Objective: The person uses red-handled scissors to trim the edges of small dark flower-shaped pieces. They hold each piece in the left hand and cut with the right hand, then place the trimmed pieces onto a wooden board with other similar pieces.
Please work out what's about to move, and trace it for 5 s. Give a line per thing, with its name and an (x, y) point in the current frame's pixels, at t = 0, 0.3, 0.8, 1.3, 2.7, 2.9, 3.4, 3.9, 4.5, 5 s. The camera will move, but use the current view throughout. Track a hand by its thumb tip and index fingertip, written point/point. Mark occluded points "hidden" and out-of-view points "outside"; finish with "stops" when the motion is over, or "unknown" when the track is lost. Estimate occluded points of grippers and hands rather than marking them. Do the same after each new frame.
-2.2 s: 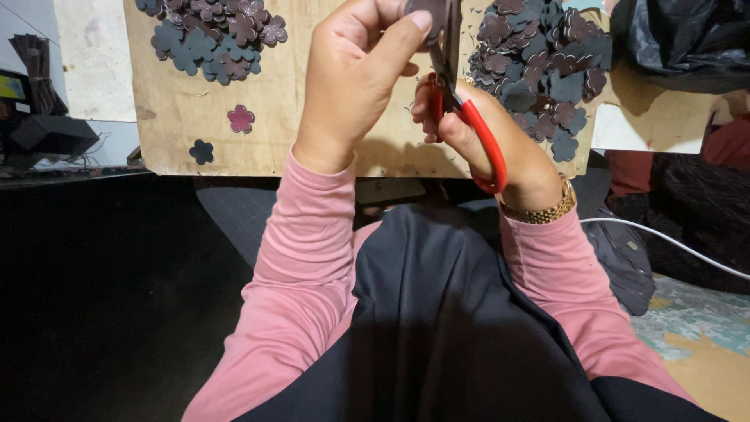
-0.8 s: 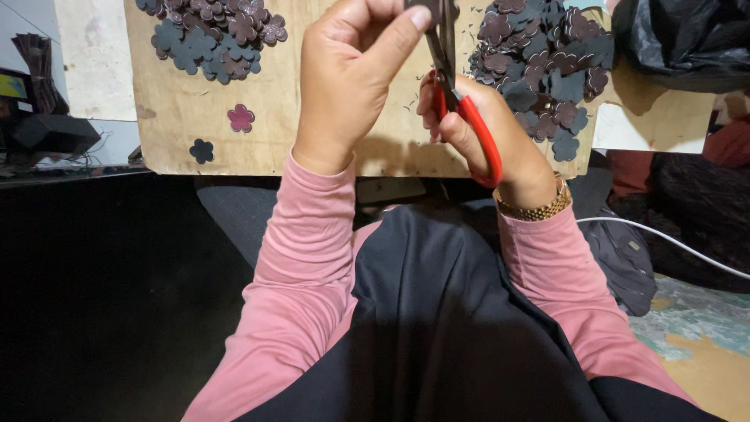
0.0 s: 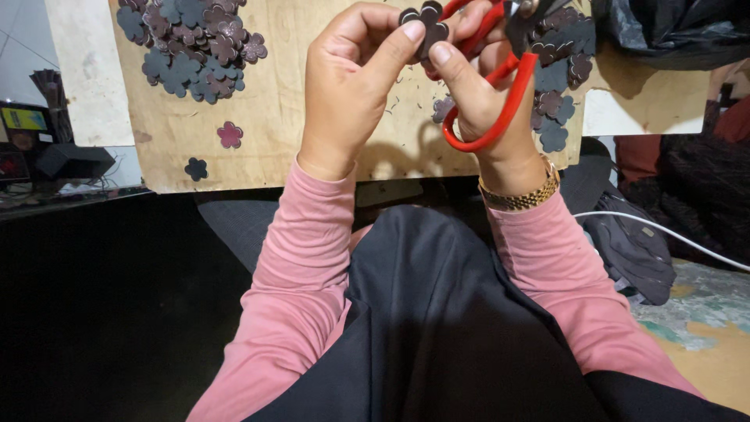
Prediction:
red-handled scissors: (511, 49) (531, 45) (451, 58) (445, 73) (451, 56) (449, 58) (446, 71) (437, 88) stops
dark brown flower-shaped piece: (424, 28) (403, 21) (376, 19) (422, 69) (369, 11) (381, 13) (398, 21) (408, 43) (411, 50) (412, 55)
left hand: (414, 31)/(415, 25) (391, 18)/(391, 19) (366, 12)/(368, 13) (404, 61)/(414, 47) (320, 6)/outside (350, 5)/outside (390, 27)/(389, 11) (394, 39)/(399, 33) (399, 44)/(401, 40) (404, 46)/(404, 42)
right hand: (440, 52)/(461, 39) (457, 43)/(475, 32) (415, 81)/(434, 46) (419, 96)/(417, 111) (432, 83)/(424, 56) (446, 93)/(416, 56) (459, 103)/(408, 76) (450, 130)/(402, 86) (447, 130)/(400, 88) (442, 126)/(396, 87)

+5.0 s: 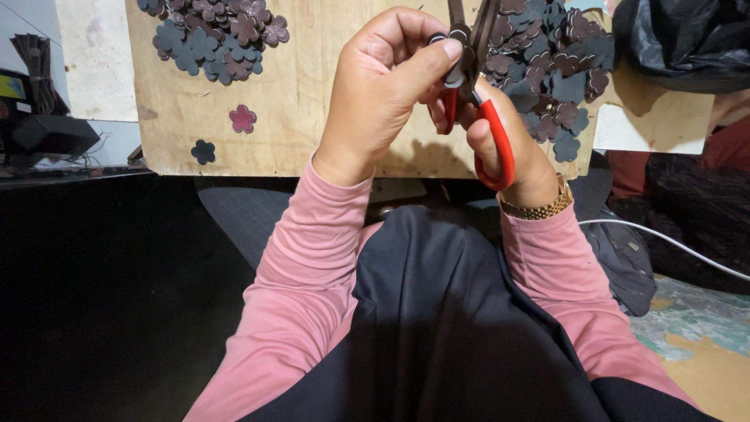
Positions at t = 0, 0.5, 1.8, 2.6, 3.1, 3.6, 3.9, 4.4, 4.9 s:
dark brown flower-shaped piece: (452, 56) (454, 50) (452, 44) (441, 36) (435, 33) (428, 36) (427, 37) (434, 41) (432, 44)
left hand: (446, 46)/(445, 43) (450, 41)/(446, 37) (447, 36)/(444, 34) (436, 32)/(434, 26) (432, 29)/(428, 16) (430, 30)/(424, 21) (429, 32)/(423, 24) (441, 37)/(433, 24) (439, 40)/(431, 25)
right hand: (484, 131)/(428, 87) (473, 129)/(428, 90) (471, 126)/(431, 102) (467, 125)/(434, 106) (463, 122)/(438, 115) (463, 124)/(438, 120) (467, 132)/(429, 112) (466, 132)/(428, 91) (467, 128)/(432, 109)

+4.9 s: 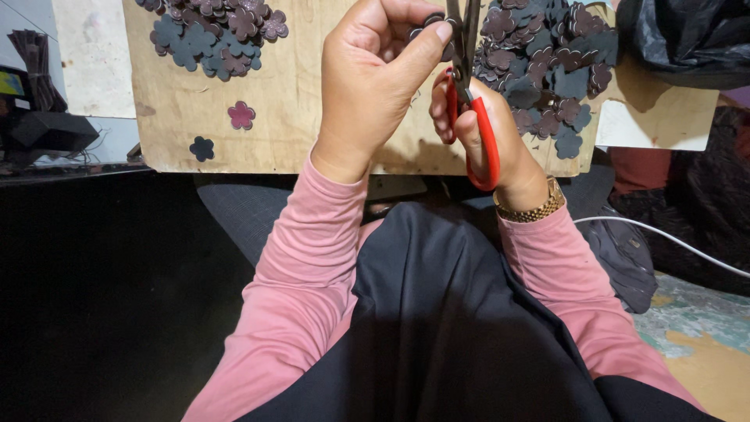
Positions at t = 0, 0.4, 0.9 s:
dark brown flower-shaped piece: (434, 35) (427, 34) (422, 20)
left hand: (442, 31)/(433, 15) (434, 30)/(430, 16) (429, 32)/(417, 6)

